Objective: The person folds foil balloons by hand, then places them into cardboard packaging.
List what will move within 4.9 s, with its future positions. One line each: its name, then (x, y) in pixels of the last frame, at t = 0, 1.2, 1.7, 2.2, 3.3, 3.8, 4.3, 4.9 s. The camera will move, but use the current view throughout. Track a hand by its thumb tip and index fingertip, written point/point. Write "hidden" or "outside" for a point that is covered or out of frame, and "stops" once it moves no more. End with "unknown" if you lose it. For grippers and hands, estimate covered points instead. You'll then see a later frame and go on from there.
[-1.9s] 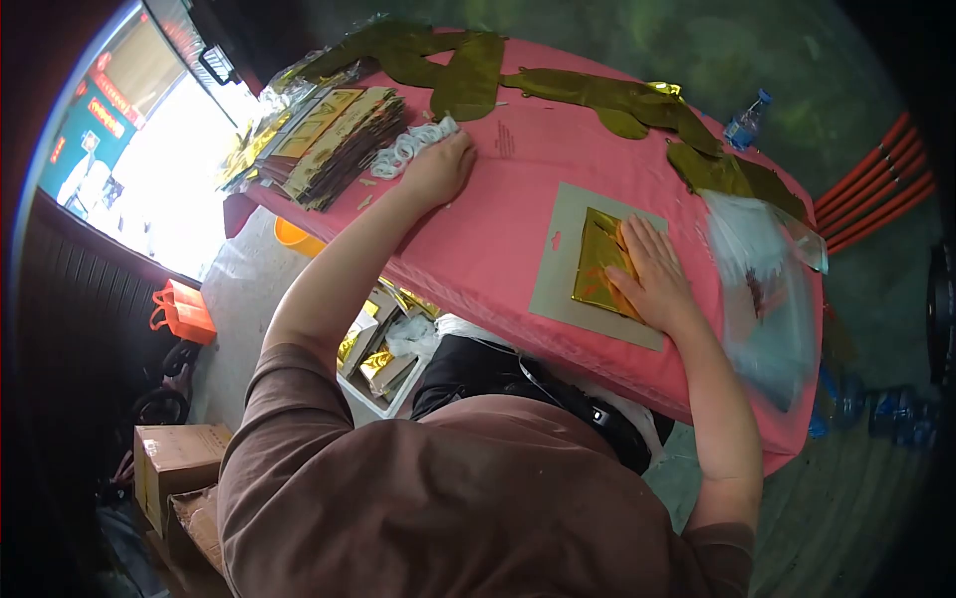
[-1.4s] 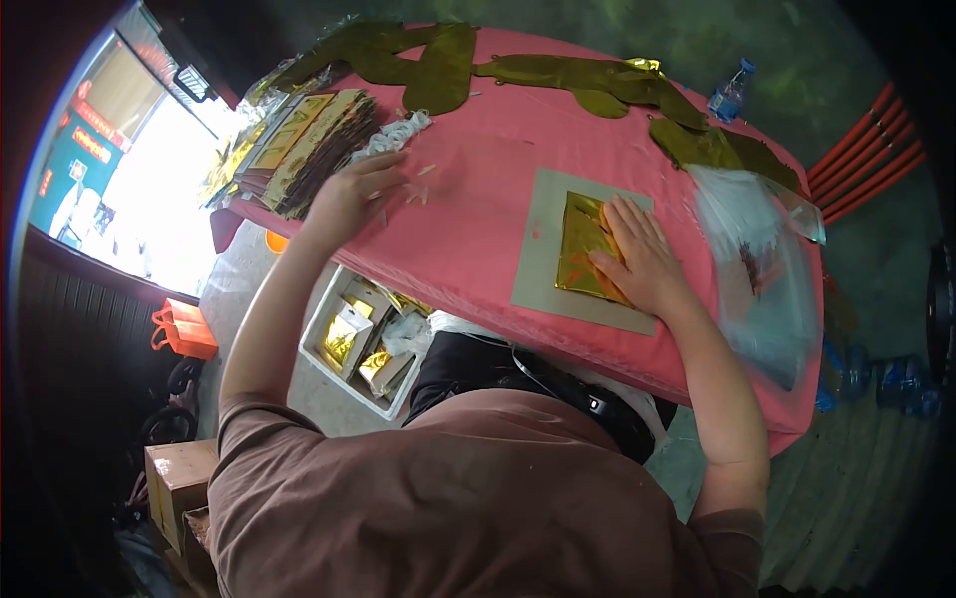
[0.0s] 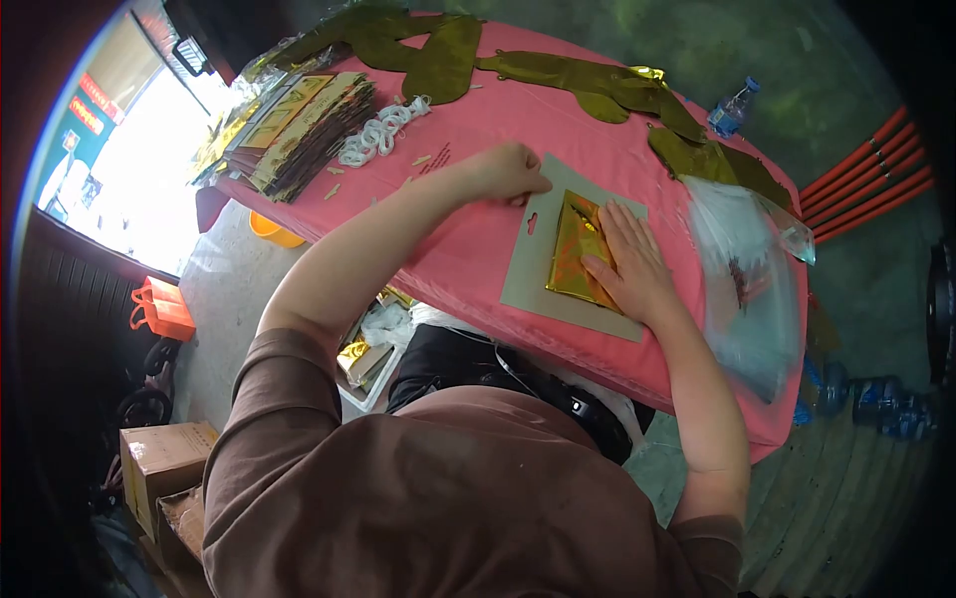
clear plastic bag with printed warning: (456, 164) (451, 169) (448, 165) (453, 167) (450, 180) (451, 174) (451, 178) (456, 185)
left hand: (548, 186)/(532, 189) (513, 185)/(501, 170) (505, 180)/(497, 173) (508, 196)/(507, 175) (490, 233)/(500, 198) (472, 220)/(488, 201) (483, 232)/(489, 213) (499, 239)/(514, 211)

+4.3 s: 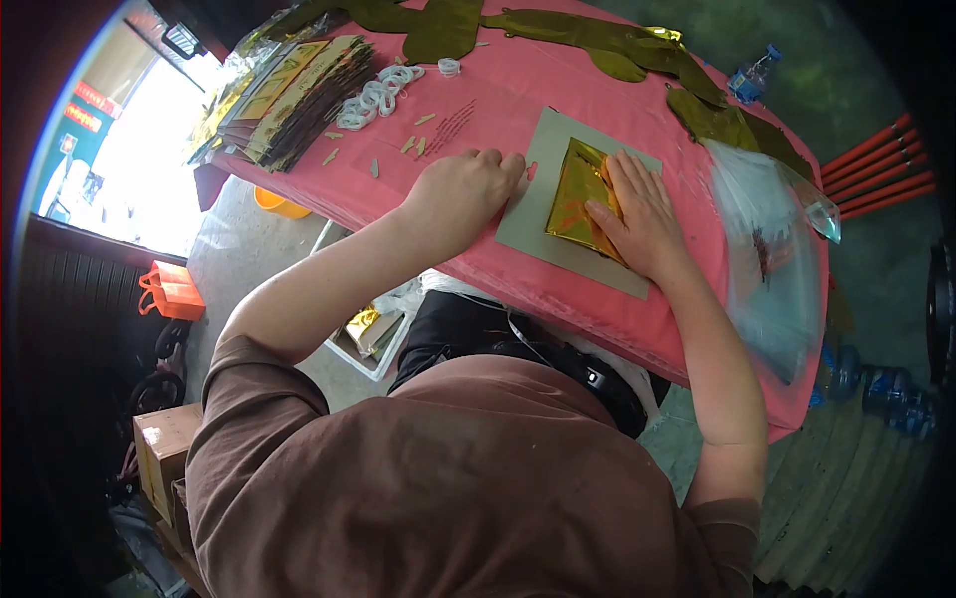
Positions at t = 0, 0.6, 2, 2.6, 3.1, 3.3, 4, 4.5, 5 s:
folded gold foil balloon on cardboard backing card: (581, 200) (581, 200) (581, 200) (600, 205) (605, 208) (588, 195) (535, 161) (515, 160) (508, 161)
clear plastic bag with printed warning: (456, 135) (461, 142) (491, 157) (501, 157) (504, 159) (509, 157) (515, 156) (503, 154) (499, 157)
left hand: (491, 191)/(497, 172) (509, 198)/(525, 169) (566, 174)/(563, 159) (570, 184)/(572, 176) (574, 185)/(578, 173) (576, 212)/(582, 178) (573, 200)/(590, 165) (564, 190)/(582, 161) (561, 183)/(573, 156)

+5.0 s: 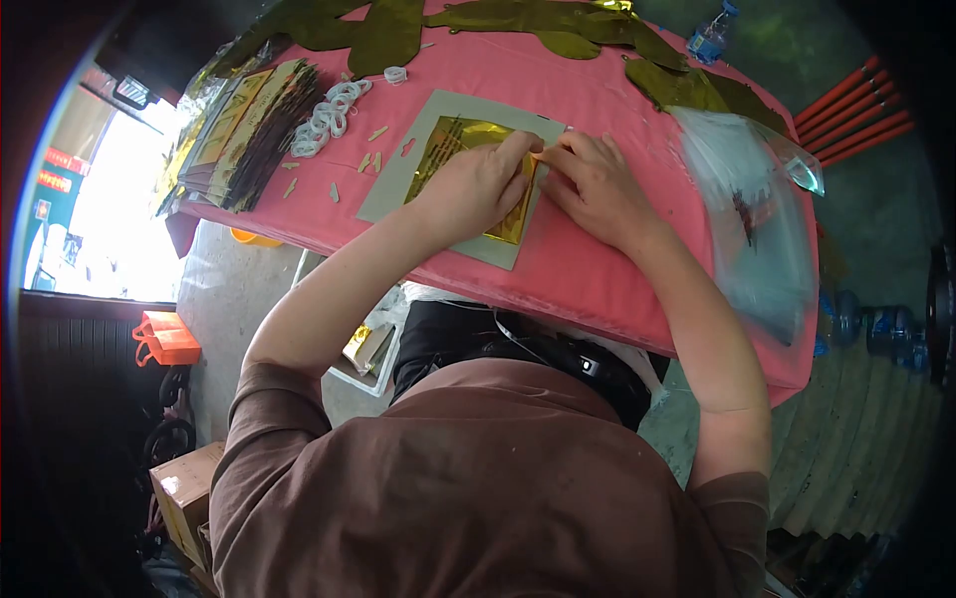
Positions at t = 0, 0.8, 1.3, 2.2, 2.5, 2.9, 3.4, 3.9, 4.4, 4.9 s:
folded gold foil balloon on cardboard backing card: (466, 164) (482, 183) (490, 173) (484, 166) (500, 162) (541, 154) (544, 156) (539, 159) stops
clear plastic bag with printed warning: (456, 161) (473, 178) (487, 170) (481, 163) (499, 158) (541, 149) (542, 149) (538, 155) stops
thin translucent straw: hidden hidden hidden hidden hidden hidden (749, 200) (676, 242) (615, 202) (609, 213)
left hand: (524, 178)/(532, 147) (530, 202)/(545, 180) (517, 265)/(529, 235) (527, 298)/(542, 254) (544, 257)/(548, 220) (572, 214)/(577, 188) (588, 206)/(581, 196) (589, 193)/(577, 189) (588, 200)/(577, 192) (585, 205)/(574, 196)
right hand: (548, 187)/(545, 155) (585, 166)/(584, 142) (589, 213)/(595, 194) (550, 215)/(556, 213) (622, 247)/(628, 240) (757, 202)/(762, 204) (760, 200)/(766, 197) (701, 268)/(707, 273) (625, 217)/(633, 220) (628, 224)/(636, 221)

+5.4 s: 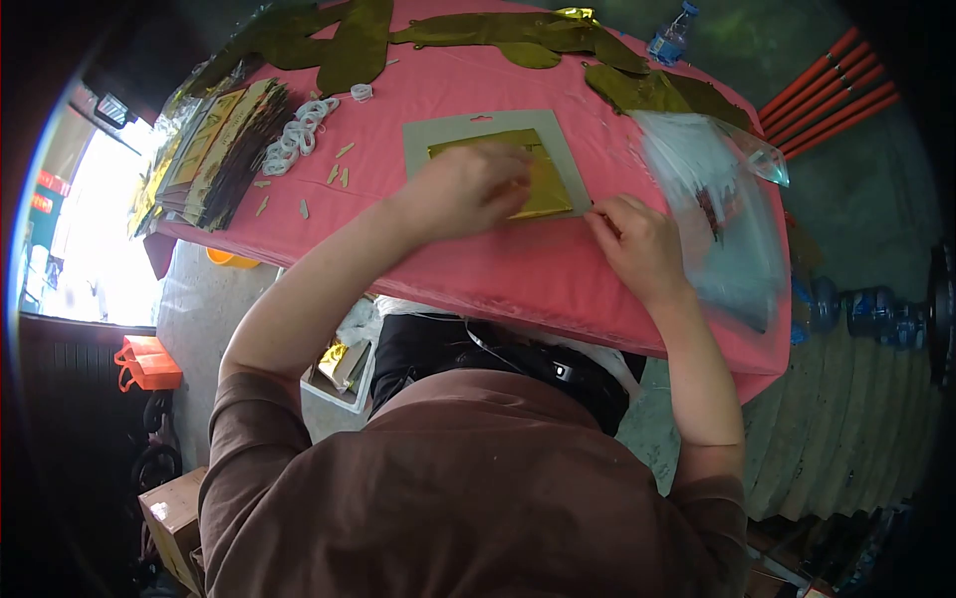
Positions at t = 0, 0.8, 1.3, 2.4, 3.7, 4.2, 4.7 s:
folded gold foil balloon on cardboard backing card: (499, 173) (497, 174) (500, 175) (501, 173) (497, 174) (494, 176) (480, 206)
clear plastic bag with printed warning: (496, 169) (491, 169) (493, 170) (496, 168) (495, 168) (490, 170) (478, 199)
left hand: (518, 200)/(514, 188) (474, 193)/(491, 166) (475, 208)/(493, 166) (477, 210)/(492, 165) (444, 227)/(458, 197) (452, 248)/(462, 217) (430, 303)/(447, 244)
right hand: (595, 218)/(600, 214) (484, 248)/(490, 237) (488, 261)/(490, 256) (792, 188)/(776, 178) (587, 220)/(574, 201) (588, 251)/(578, 217) (585, 318)/(577, 271)

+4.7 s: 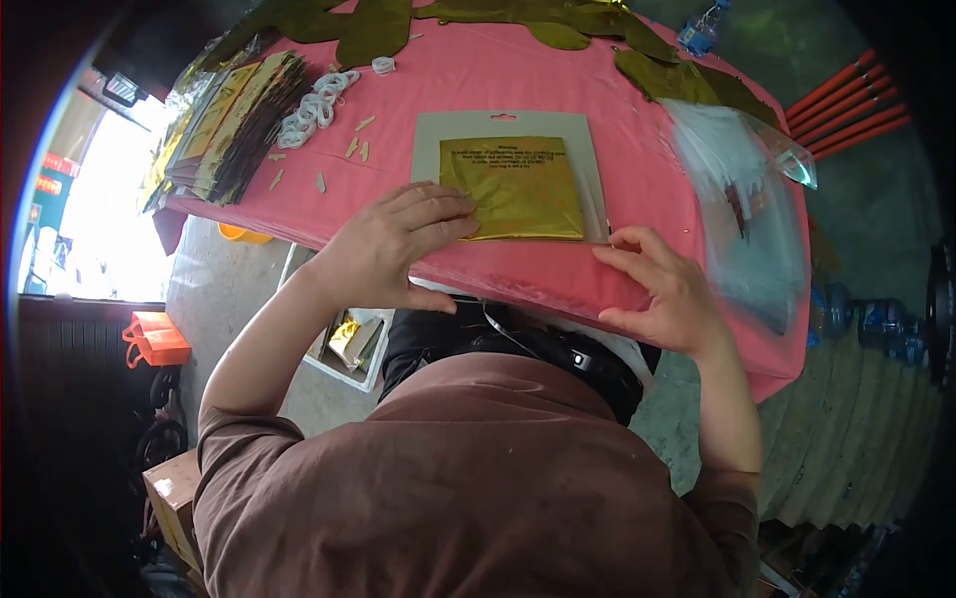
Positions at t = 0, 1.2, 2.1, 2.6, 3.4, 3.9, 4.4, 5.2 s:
folded gold foil balloon on cardboard backing card: (509, 185) (503, 188) (481, 194) (498, 174) (493, 147) stops
clear plastic bag with printed warning: (508, 178) (502, 181) (481, 185) (502, 166) (495, 140) stops
left hand: (453, 285)/(473, 223) (439, 225)/(445, 213) (403, 245)/(387, 219) (406, 173)/(406, 157) (491, 242)/(504, 180) (423, 216)/(428, 163) (484, 350)/(541, 293) unknown
right hand: (611, 308)/(606, 259) (605, 214)/(606, 221) (608, 209)/(615, 207) (600, 196)/(601, 177) (520, 238)/(521, 181) unknown

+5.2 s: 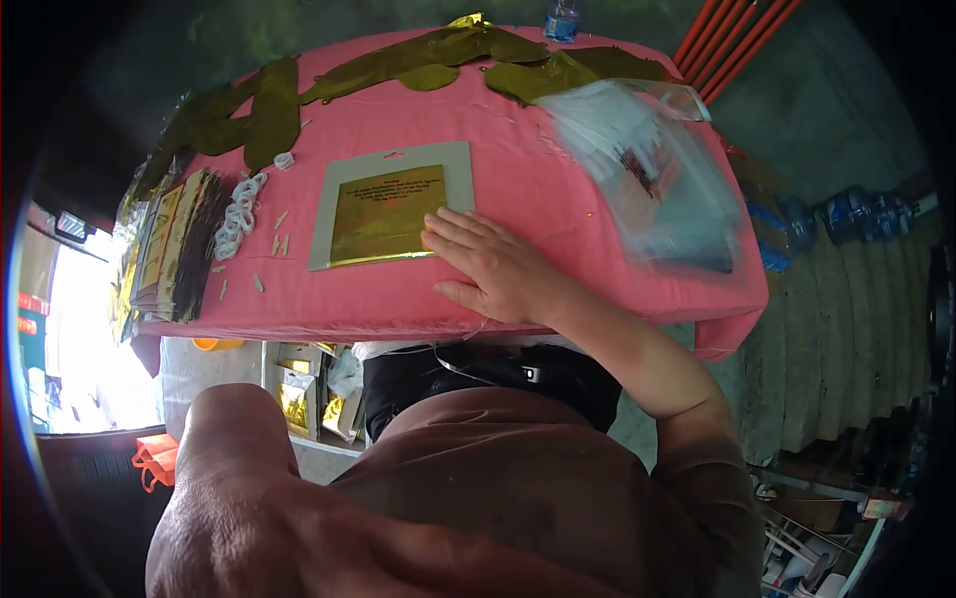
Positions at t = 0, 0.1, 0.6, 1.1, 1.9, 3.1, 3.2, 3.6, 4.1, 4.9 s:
folded gold foil balloon on cardboard backing card: (388, 214) (388, 214) (388, 214) (388, 214) (354, 290) (303, 403) (302, 390) (300, 373) stops
clear plastic bag with printed warning: (391, 205) (391, 205) (391, 205) (391, 205) (351, 280) (306, 400) (305, 387) (301, 372) stops
left hand: outside outside outside (315, 471)/(382, 406) (328, 344)/(344, 328) (273, 415)/(279, 408) (271, 404)/(277, 403) (338, 370)/(343, 365) (320, 169)/(320, 160) (276, 159)/(268, 163)
right hand: (443, 286)/(431, 232) (442, 286)/(430, 234) (443, 286)/(430, 233) (445, 288)/(428, 234) (445, 346)/(409, 285) (440, 319)/(418, 262) unknown

